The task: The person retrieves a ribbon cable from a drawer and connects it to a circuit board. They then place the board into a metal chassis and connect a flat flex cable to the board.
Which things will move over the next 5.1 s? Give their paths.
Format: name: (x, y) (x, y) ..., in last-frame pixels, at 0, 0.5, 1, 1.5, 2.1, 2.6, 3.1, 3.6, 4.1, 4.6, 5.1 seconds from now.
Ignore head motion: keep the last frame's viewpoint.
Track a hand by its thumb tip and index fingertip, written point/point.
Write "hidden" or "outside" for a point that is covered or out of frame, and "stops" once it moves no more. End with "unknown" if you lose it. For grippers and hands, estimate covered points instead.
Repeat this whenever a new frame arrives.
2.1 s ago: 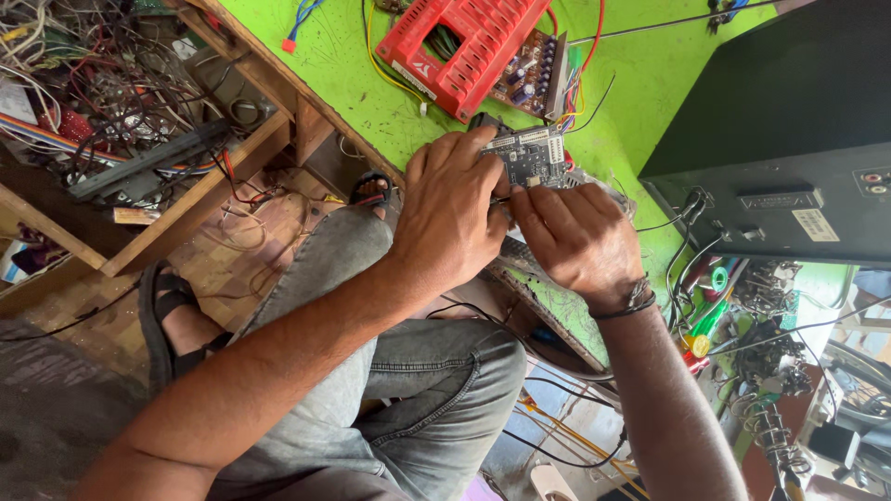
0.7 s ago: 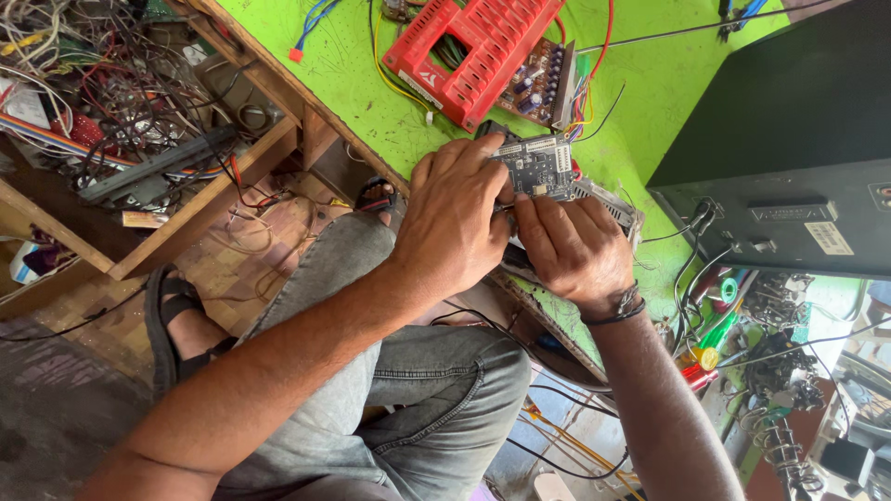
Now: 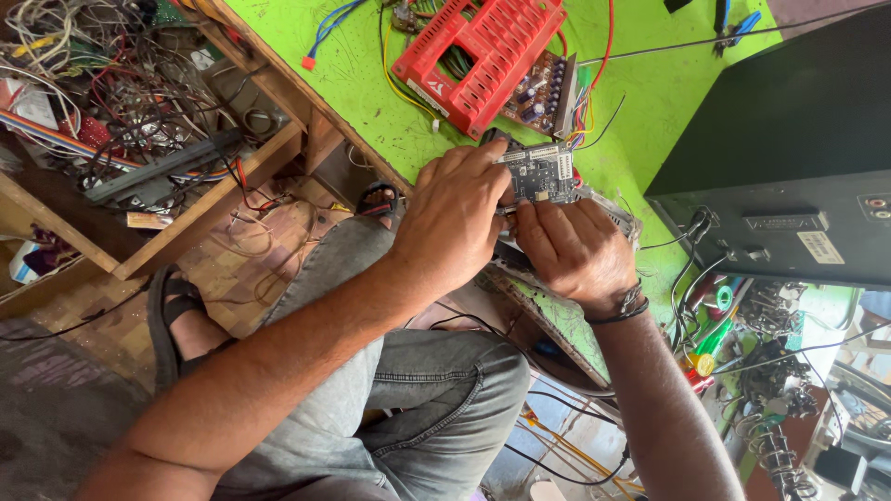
black circuit board: (535, 174) (535, 173) (530, 174) (529, 172) (528, 175) (538, 176) (540, 189) (541, 169) (579, 217) (566, 194) (559, 203)
orange and white flex cable: hidden hidden hidden (519, 223) (519, 231) (543, 233) (580, 270) (617, 309) stops
left hand: (493, 219)/(501, 188) (499, 221)/(507, 186) (497, 224)/(513, 200) (492, 217)/(499, 195) (496, 223)/(499, 186) (503, 225)/(523, 190) (495, 232)/(519, 222) (506, 200)/(518, 147) (532, 230)/(598, 229) (509, 218)/(572, 165) (499, 240)/(561, 178)
right hand: (526, 226)/(525, 206) (525, 226)/(528, 208) (524, 230)/(526, 203) (534, 225)/(543, 204) (517, 242)/(527, 248) (527, 246)/(539, 232) (575, 215)/(579, 185) (621, 177)/(573, 168) (681, 220)/(572, 175) (650, 178)/(567, 156) (600, 225)/(614, 205)

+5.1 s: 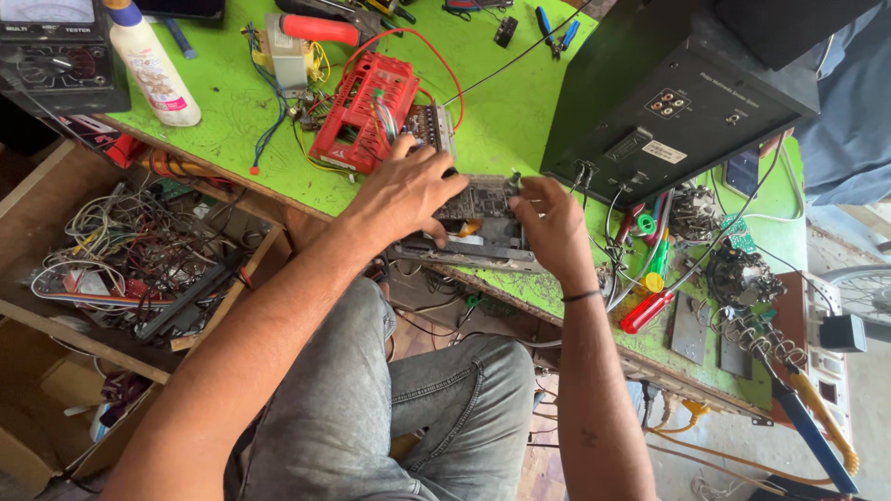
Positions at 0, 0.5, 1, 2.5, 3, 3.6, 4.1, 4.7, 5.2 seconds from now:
black circuit board: (476, 199) (466, 188) (467, 196) (447, 271) stops
orange and white flex cable: (469, 230) (469, 230) (469, 230) (456, 222) (458, 222) (462, 217) (459, 227) (458, 223) (455, 209)
left hand: (443, 243)/(465, 179) (435, 232)/(444, 164) (422, 229)/(459, 155) (423, 299)/(409, 274) (416, 297)/(409, 274) stops
right hand: (514, 202)/(523, 185) (493, 224)/(494, 209) (488, 213)/(489, 206) (495, 235)/(490, 227) (492, 249)/(480, 238) (490, 254)/(479, 241) (479, 251)/(473, 238) (483, 261)/(472, 258) (483, 258)/(478, 256)

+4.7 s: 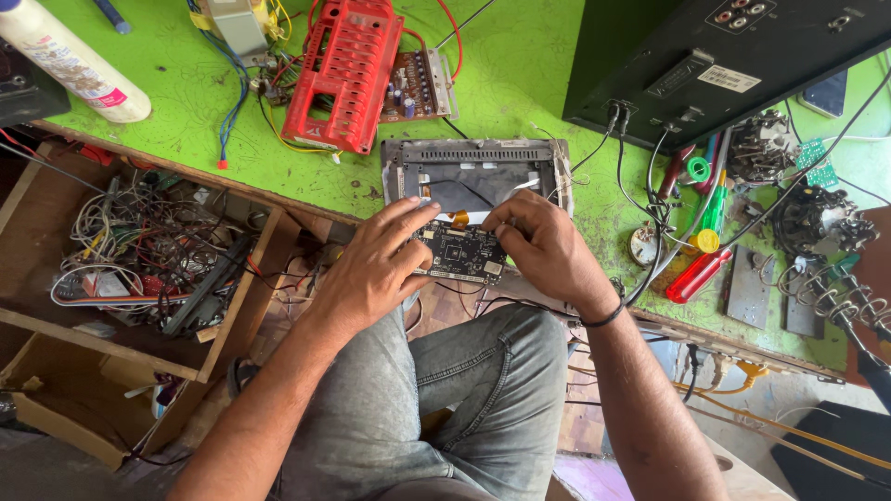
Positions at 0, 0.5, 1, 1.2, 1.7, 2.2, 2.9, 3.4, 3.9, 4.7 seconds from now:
orange and white flex cable: (461, 218) (463, 219) (466, 219) (466, 218) (467, 217) (465, 216) (466, 216) (461, 217) (482, 216) (479, 218)
left hand: (424, 281)/(416, 263) (428, 280)/(417, 264) (432, 283)/(420, 264) (433, 284)/(421, 263) (431, 282)/(418, 262) (431, 281)/(417, 262) (430, 282)/(416, 261) (425, 280)/(412, 261) (466, 238)/(473, 210) (464, 228)/(464, 220)

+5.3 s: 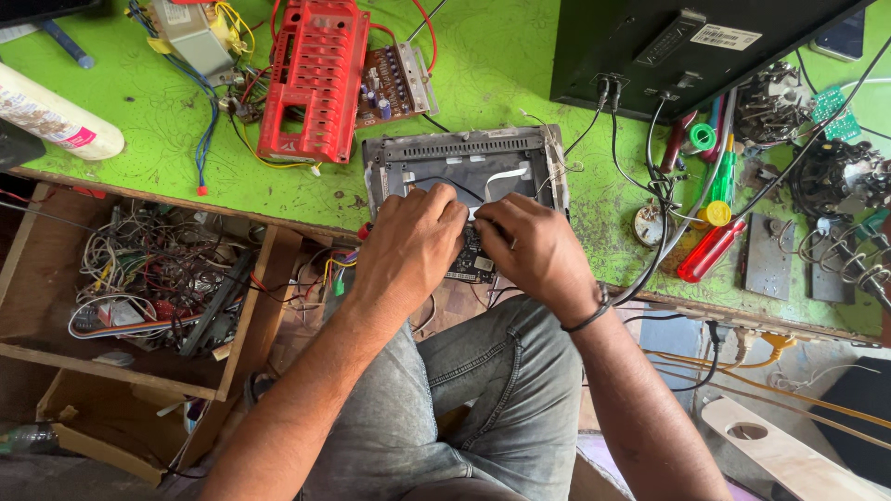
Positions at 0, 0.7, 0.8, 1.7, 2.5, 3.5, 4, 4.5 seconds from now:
black circuit board: (469, 250) (467, 245) (467, 244) (469, 244) (474, 239) (484, 227) stops
left hand: (460, 229)/(455, 220) (453, 220)/(448, 217) (454, 223)/(449, 218) (452, 220)/(446, 215) (461, 201)/(453, 202) (471, 183)/(467, 179) (477, 192)/(471, 178) (477, 192)/(472, 182)
right hand: (481, 232)/(484, 218) (512, 178)/(499, 173) (511, 182)/(502, 168) (478, 170)/(490, 181) (491, 183)/(487, 160) (498, 183)/(497, 164) (492, 189)/(493, 178) (496, 183)/(497, 154)

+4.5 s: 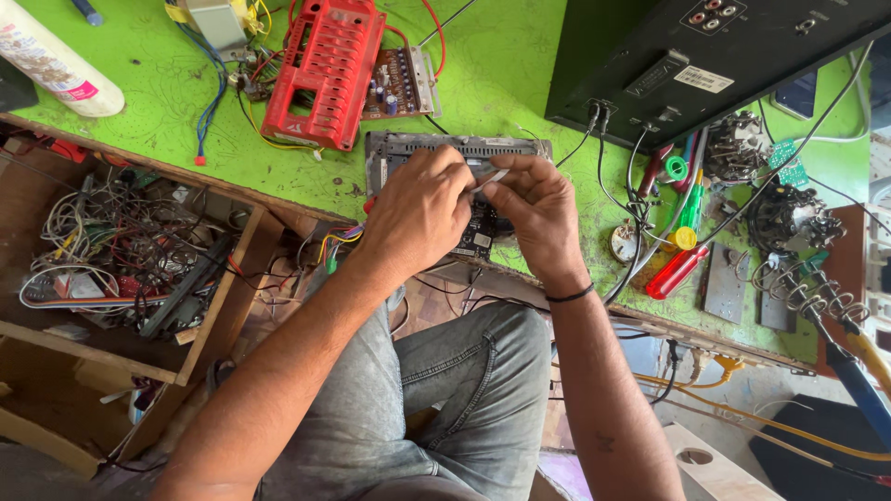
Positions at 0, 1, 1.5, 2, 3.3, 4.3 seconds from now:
left hand: (468, 196)/(465, 185) (455, 212)/(458, 187) (453, 214)/(461, 180) (453, 213)/(461, 179) (451, 213)/(458, 181) (455, 224)/(455, 209)
right hand: (487, 189)/(491, 162) (475, 195)/(488, 143) (474, 195)/(479, 142) (475, 194)/(477, 143) (471, 194)/(460, 155) (487, 206)/(498, 159)

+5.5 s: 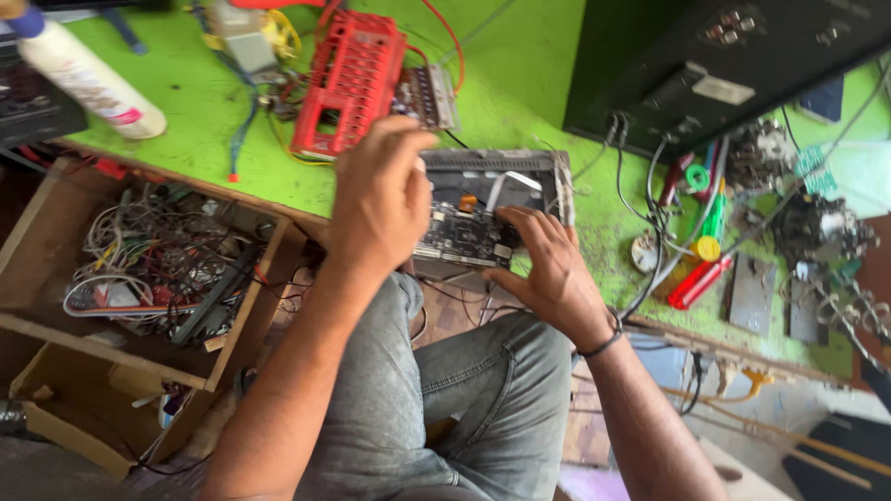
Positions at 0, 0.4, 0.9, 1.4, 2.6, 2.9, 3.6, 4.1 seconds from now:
thin black wire: hidden hidden (469, 185) (470, 188) (477, 183) (477, 183) (453, 193) (440, 199)
left hand: (418, 167)/(425, 142) (410, 178)/(401, 165) (455, 183)/(448, 181) (456, 180)/(456, 178) (476, 270)/(450, 204) (458, 281)/(448, 206) (459, 282)/(440, 204) (453, 287)/(432, 202)
right hand: (485, 276)/(501, 209) (498, 271)/(516, 202) (505, 278)/(517, 208) (501, 279)/(516, 207) (504, 279)/(518, 212) (526, 191)/(521, 167) (463, 201)/(454, 191) (449, 207)/(442, 198)

